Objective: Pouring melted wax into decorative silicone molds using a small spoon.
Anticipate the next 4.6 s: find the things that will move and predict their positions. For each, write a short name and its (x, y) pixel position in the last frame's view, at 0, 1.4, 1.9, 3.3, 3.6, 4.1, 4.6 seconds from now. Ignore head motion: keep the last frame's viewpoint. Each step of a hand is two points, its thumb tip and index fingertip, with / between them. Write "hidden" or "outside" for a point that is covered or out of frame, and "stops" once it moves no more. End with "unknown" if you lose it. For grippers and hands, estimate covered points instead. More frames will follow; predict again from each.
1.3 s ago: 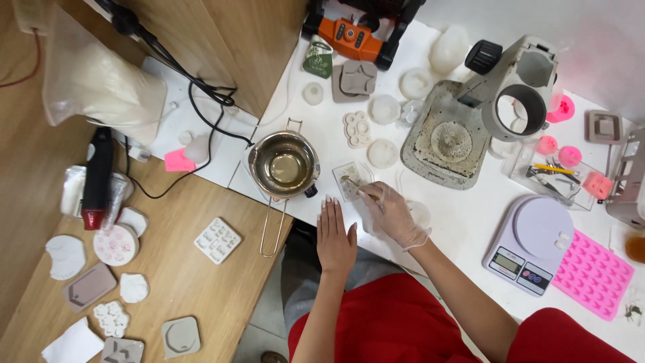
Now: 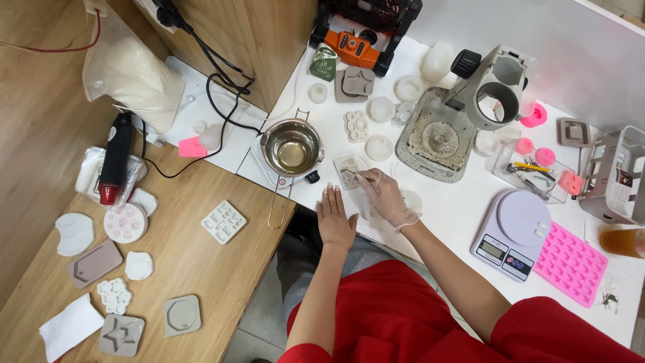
small gold spoon: (360, 175) (358, 170) (357, 169) (358, 162) (360, 163) (359, 157) (362, 157)
right hand: (361, 178)/(357, 176) (360, 174)/(357, 173) (359, 174)/(355, 173) (383, 153)/(375, 156) (385, 153)/(379, 157) (384, 149)/(378, 153) (363, 151)/(358, 157)

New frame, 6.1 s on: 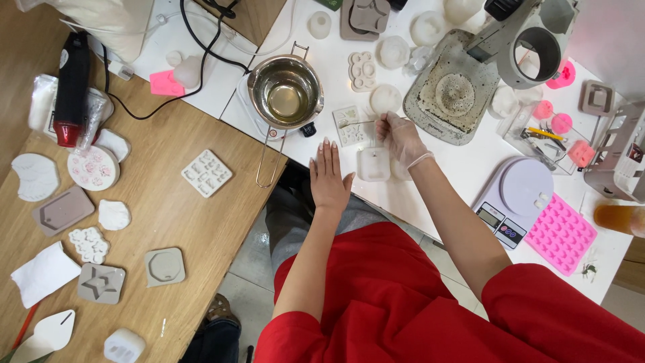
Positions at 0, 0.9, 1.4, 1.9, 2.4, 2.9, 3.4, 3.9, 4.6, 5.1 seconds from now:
small gold spoon: (361, 123) (360, 122) (362, 124) (361, 122) (362, 125) (362, 122) (362, 120) (362, 118) (367, 119) (373, 129)
right hand: (389, 111)/(382, 115) (389, 110)/(383, 114) (386, 113)/(384, 117) (387, 114)/(385, 116) (387, 114)/(385, 118) (389, 112)/(385, 116) (390, 111)/(386, 115) (390, 111)/(386, 114) (374, 115)/(368, 121) (365, 126)/(365, 124)

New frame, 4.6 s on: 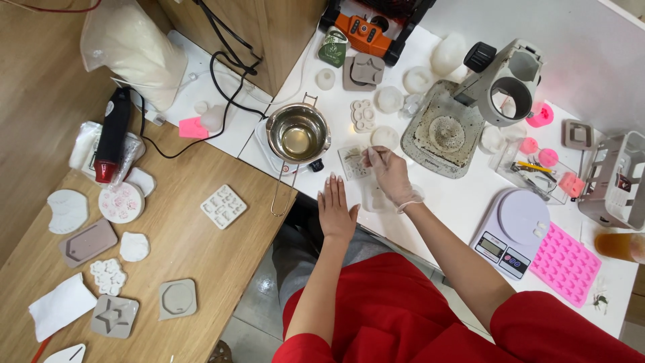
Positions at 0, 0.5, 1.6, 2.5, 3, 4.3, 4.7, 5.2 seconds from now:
small gold spoon: (364, 154) (369, 162) (332, 136) (319, 145) (335, 136) (366, 147) stops
right hand: (369, 150)/(364, 156) (362, 160)/(362, 159) (360, 112)/(342, 126) (348, 119)/(332, 135) (363, 114)/(349, 123) (394, 128)/(381, 137) stops

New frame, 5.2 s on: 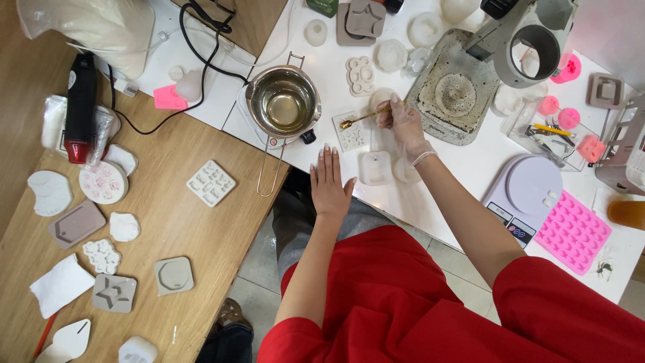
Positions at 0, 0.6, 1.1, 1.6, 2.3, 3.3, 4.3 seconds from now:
small gold spoon: (364, 117) (361, 119) (362, 119) (359, 119) (367, 133) (361, 133) (363, 143)
right hand: (394, 94)/(378, 108) (390, 96)/(374, 110) (386, 97)/(370, 111) (374, 105)/(364, 121) (363, 131)/(360, 134) (363, 136)/(359, 134) (363, 147)/(357, 143)

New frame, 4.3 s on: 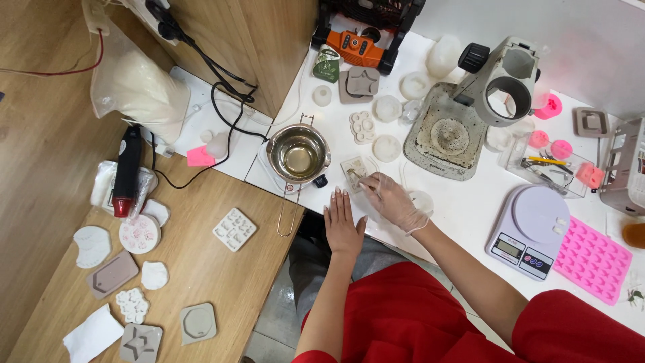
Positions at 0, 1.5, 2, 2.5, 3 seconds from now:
small gold spoon: (365, 183) (363, 144) (319, 153) stops
left hand: (366, 216)/(345, 193) (346, 229)/(344, 196) (343, 238)/(348, 193) (338, 239)/(349, 187) (368, 238)/(346, 187)
right hand: (365, 186)/(360, 183) (396, 137)/(382, 137) (334, 137)/(321, 148) (333, 134)/(322, 146) (348, 129)/(335, 139)

